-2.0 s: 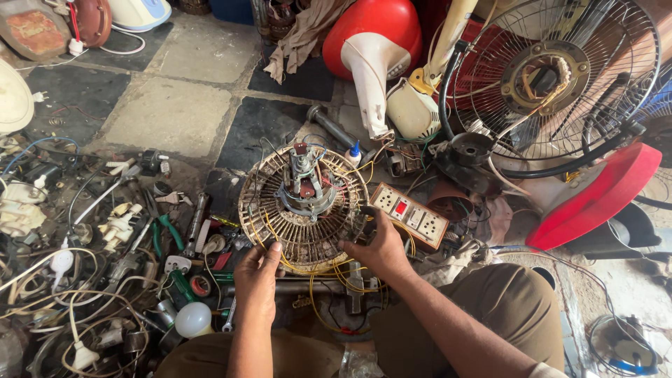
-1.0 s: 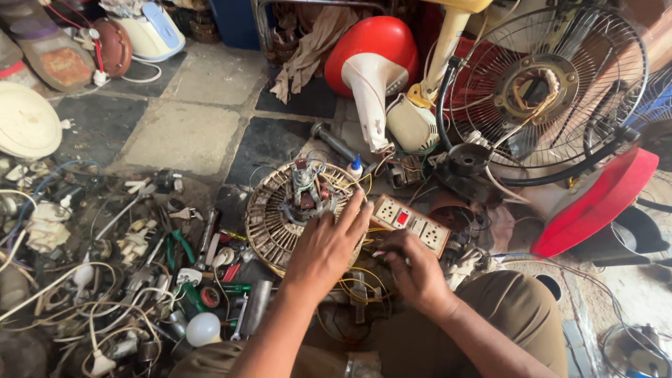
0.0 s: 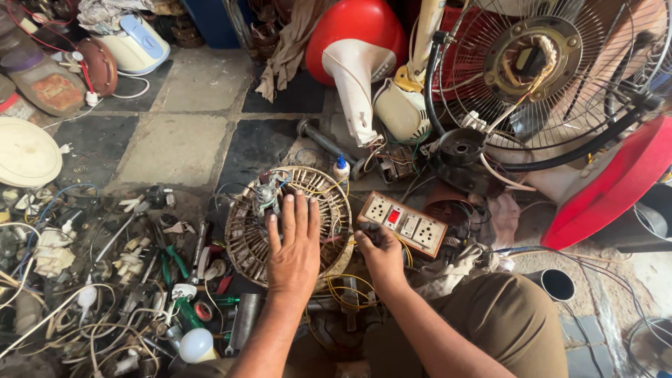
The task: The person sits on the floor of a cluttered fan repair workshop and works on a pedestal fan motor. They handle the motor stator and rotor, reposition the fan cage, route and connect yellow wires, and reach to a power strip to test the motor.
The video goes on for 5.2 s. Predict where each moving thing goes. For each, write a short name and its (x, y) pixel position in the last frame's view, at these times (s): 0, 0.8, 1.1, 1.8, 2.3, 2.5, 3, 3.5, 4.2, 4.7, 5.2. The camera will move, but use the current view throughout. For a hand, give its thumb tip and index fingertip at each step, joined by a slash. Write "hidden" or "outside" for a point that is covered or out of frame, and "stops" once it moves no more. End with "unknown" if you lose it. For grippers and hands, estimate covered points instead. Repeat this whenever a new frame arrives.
yellow test wire: (341, 288) (341, 288) (299, 294) (295, 300) (294, 307) (289, 304) (276, 310) (275, 324) (271, 326) (275, 323) (275, 321)
left hand: (309, 235)/(310, 199) (253, 273)/(237, 269) (273, 261)/(260, 258) (262, 262)/(261, 259) (252, 259)/(249, 259) (257, 264)/(250, 260) (251, 300)/(243, 281) (235, 289)/(238, 285) (232, 290)/(237, 285) (236, 286)/(240, 288) (239, 284)/(243, 285)
right hand: (355, 230)/(357, 224) (343, 287)/(357, 256) (351, 294)/(351, 264) (353, 289)/(354, 274) (351, 293)/(351, 278) (348, 292)/(350, 272) (439, 223)/(442, 212) (393, 292)/(383, 275) (408, 252)/(420, 231) (399, 284)/(399, 283) (399, 250)/(413, 241)

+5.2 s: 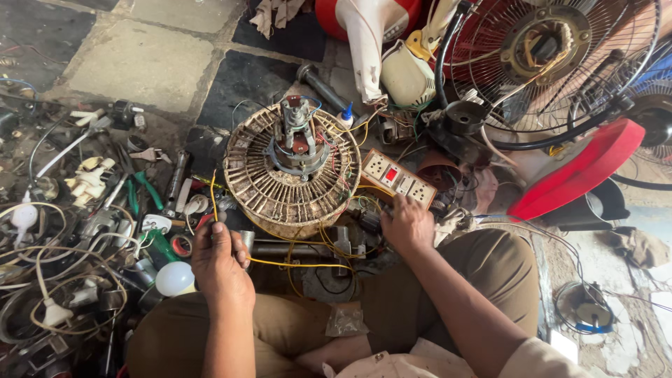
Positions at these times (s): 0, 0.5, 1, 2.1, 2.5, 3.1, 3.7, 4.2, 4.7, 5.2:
yellow test wire: (265, 262) (266, 263) (267, 261) (269, 262) (265, 267) (265, 269) (303, 247) stops
left hand: (219, 225)/(222, 227) (220, 224)/(223, 225) (222, 223)/(225, 223) (224, 225)/(229, 224) (221, 236)/(223, 228) (239, 238)/(238, 235) (298, 254)/(289, 252) stops
right hand: (377, 214)/(390, 207) (376, 257)/(373, 247) (372, 263)/(379, 250) (414, 194)/(426, 180) (419, 182)/(430, 175) (412, 196)/(422, 190) (404, 196)/(420, 191) stops

